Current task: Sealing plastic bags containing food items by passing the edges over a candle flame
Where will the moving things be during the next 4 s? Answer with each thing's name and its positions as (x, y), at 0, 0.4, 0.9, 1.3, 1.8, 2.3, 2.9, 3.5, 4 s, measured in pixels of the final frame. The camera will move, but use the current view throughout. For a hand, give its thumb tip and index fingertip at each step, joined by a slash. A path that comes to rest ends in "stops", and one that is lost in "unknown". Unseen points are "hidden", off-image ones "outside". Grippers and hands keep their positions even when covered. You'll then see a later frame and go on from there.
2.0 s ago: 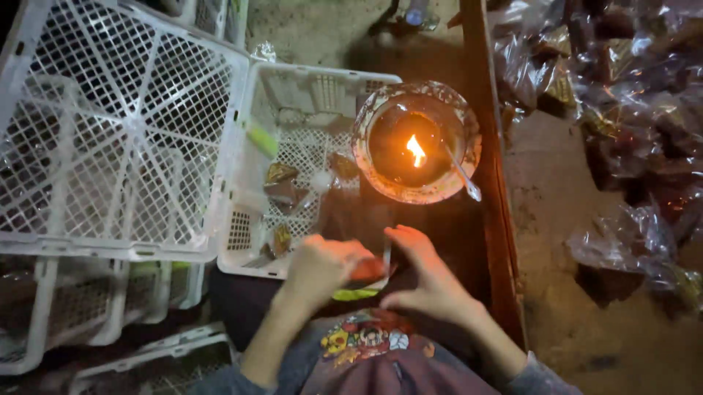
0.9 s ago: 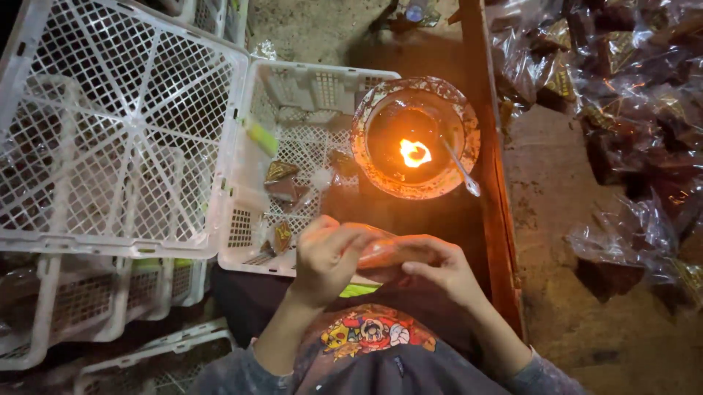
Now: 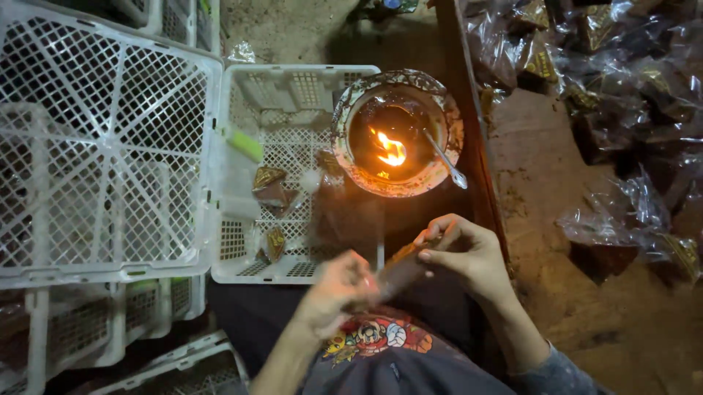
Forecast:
clear bag with brown triangular food: (404, 267) (386, 266) (412, 191) (386, 233) (294, 224) stops
clear bag with brown triangular food: (601, 248) (601, 248) (601, 248) (601, 248) (599, 250) (645, 261) (418, 249) (379, 255) (376, 258)
left hand: (379, 293)/(370, 279) (394, 301)/(406, 274) (395, 265)/(409, 249) (381, 229)/(379, 217) (304, 246)/(284, 232) (322, 246)/(316, 229) (437, 285)/(423, 262) (361, 256)/(343, 240) (366, 277)/(330, 206)
right hand: (420, 254)/(446, 257) (398, 279)/(381, 255) (405, 173)/(422, 194) (396, 216)/(411, 240) (574, 251)/(583, 204) (640, 263)/(648, 237) (416, 270)/(434, 224) (404, 273)/(415, 230) (408, 276)/(413, 235)

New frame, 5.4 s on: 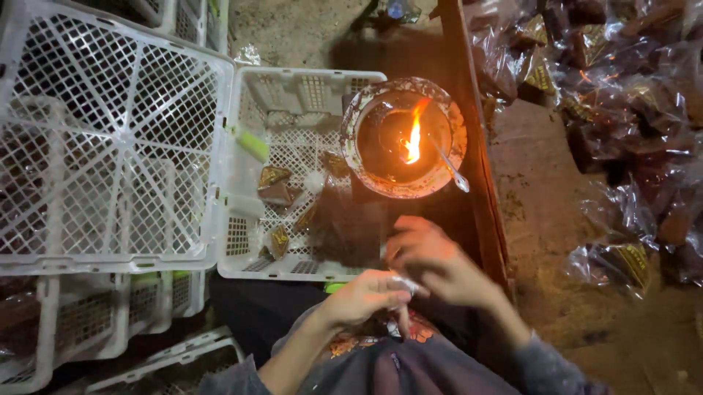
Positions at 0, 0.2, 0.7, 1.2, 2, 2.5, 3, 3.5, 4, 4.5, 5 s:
clear bag with brown triangular food: (409, 274) (407, 273) (411, 197) (401, 235) (300, 195) stops
clear bag with brown triangular food: (593, 145) (593, 145) (593, 145) (593, 145) (563, 175) (431, 245) (407, 269) (397, 244) (402, 243) (422, 253) (421, 245)
left hand: (411, 298)/(425, 304) (420, 291)/(434, 284) (403, 272)/(415, 269) (390, 223)/(391, 209) (354, 242)/(359, 230) (391, 242)/(379, 221) (409, 248)/(406, 258) (385, 246)/(359, 232) (397, 255)/(379, 253) (400, 292)/(388, 285) (429, 285)/(445, 246)
right hand: (417, 268)/(394, 250) (407, 282)/(398, 260) (408, 178)/(411, 187) (393, 221)/(407, 233) (561, 182)/(586, 162) (445, 243)/(454, 212) (395, 291)/(398, 259) (419, 253)/(425, 234) (422, 254)/(430, 247) (446, 229)/(463, 203) (419, 233)/(407, 237)

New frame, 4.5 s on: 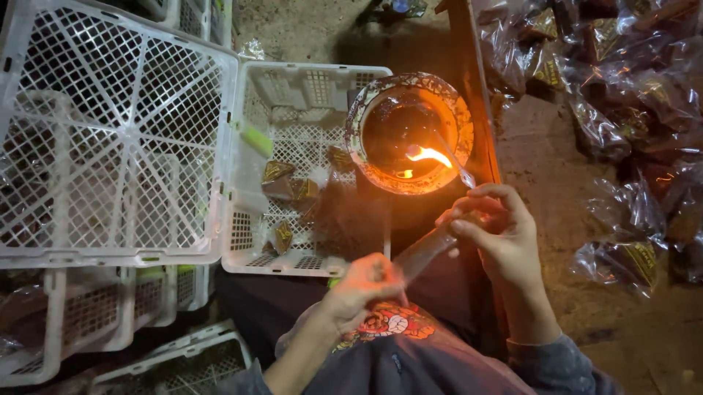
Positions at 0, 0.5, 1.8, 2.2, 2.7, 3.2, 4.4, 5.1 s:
clear bag with brown triangular food: (426, 250) (425, 243) (338, 233) (325, 235) (325, 235) hidden hidden hidden
clear bag with brown triangular food: (602, 132) (602, 132) (592, 114) (497, 172) (407, 219) (380, 231) (367, 237) (396, 261)
left hand: (403, 289)/(390, 282) (433, 283)/(449, 244) (331, 243)/(320, 235) (414, 249)/(396, 214) (396, 241)/(393, 221) (390, 247)/(364, 216) (359, 228)/(346, 201) (381, 257)/(382, 212)
right hand: (450, 226)/(468, 201) (422, 231)/(411, 235) (559, 118)/(596, 98) (507, 167)/(497, 173) (467, 196)/(484, 172) (395, 252)/(399, 199) (394, 249)/(392, 229) (436, 247)/(418, 221)

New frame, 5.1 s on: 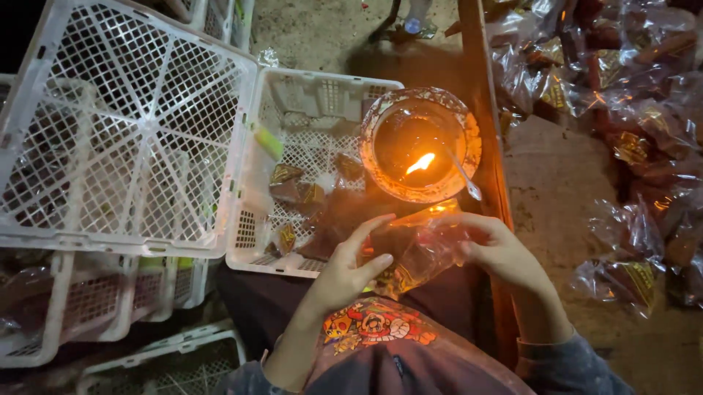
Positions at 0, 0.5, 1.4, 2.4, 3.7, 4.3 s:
clear bag with brown triangular food: (415, 250) (396, 241) (382, 238) (342, 218) (397, 253) (404, 232)
left hand: (391, 257)/(393, 214) (361, 250)/(370, 212) (318, 243)/(351, 192) (374, 234)/(364, 226) (380, 239)/(364, 250) (403, 255)/(373, 239)
right hand: (445, 249)/(427, 225) (443, 244)/(453, 227) (424, 240)/(415, 228) (388, 260)/(395, 243) (409, 274)/(413, 252) (434, 228)/(446, 241)

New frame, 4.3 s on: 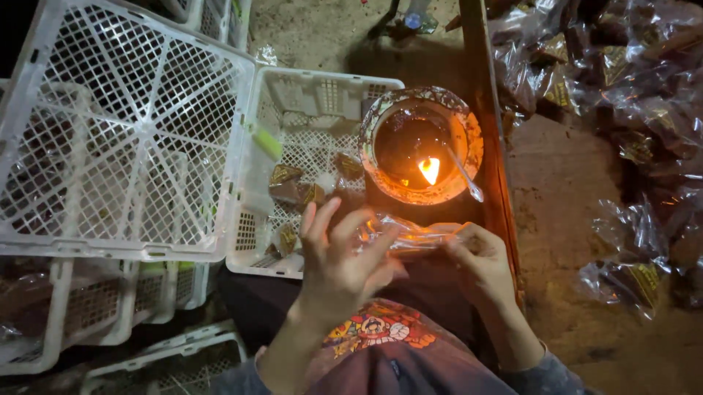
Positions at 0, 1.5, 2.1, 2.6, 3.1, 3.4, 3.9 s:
clear bag with brown triangular food: (406, 238) (434, 214) (396, 246) (393, 241) (390, 254) (393, 256) (436, 229)
left hand: (405, 262)/(375, 246) (396, 246)/(407, 233) (400, 227)/(399, 224) (392, 217)/(400, 238) (402, 237)/(403, 232) (401, 241)/(395, 236) (380, 221)/(381, 215)
right hand: (436, 233)/(449, 246) (440, 192)/(437, 196) (391, 235)/(387, 248) (386, 243)/(398, 249) (390, 242)/(388, 247) (382, 251)/(390, 253) (426, 203)/(431, 211)

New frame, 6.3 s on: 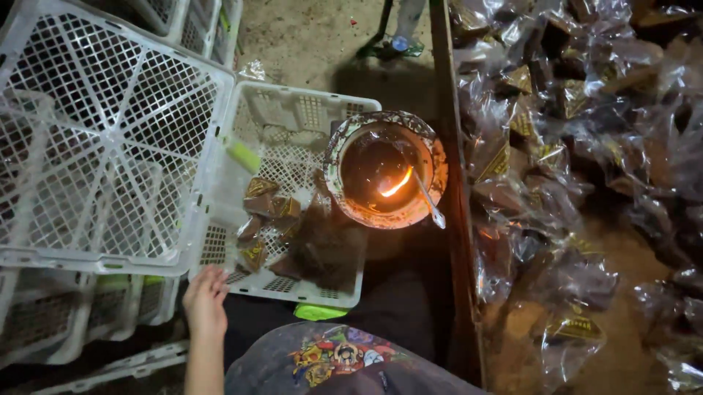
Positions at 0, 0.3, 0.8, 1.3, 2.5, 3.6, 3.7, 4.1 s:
clear bag with brown triangular food: (500, 200) (500, 200) (505, 197) (405, 250) (338, 281) (382, 303) (370, 308) (395, 259)
left hand: (213, 274)/(214, 265) (225, 270)/(228, 263) (239, 261)/(242, 252) (310, 276)/(310, 238) (300, 268)/(305, 274) (355, 353)/(357, 346) (353, 353)/(362, 342) (358, 322)/(367, 319)

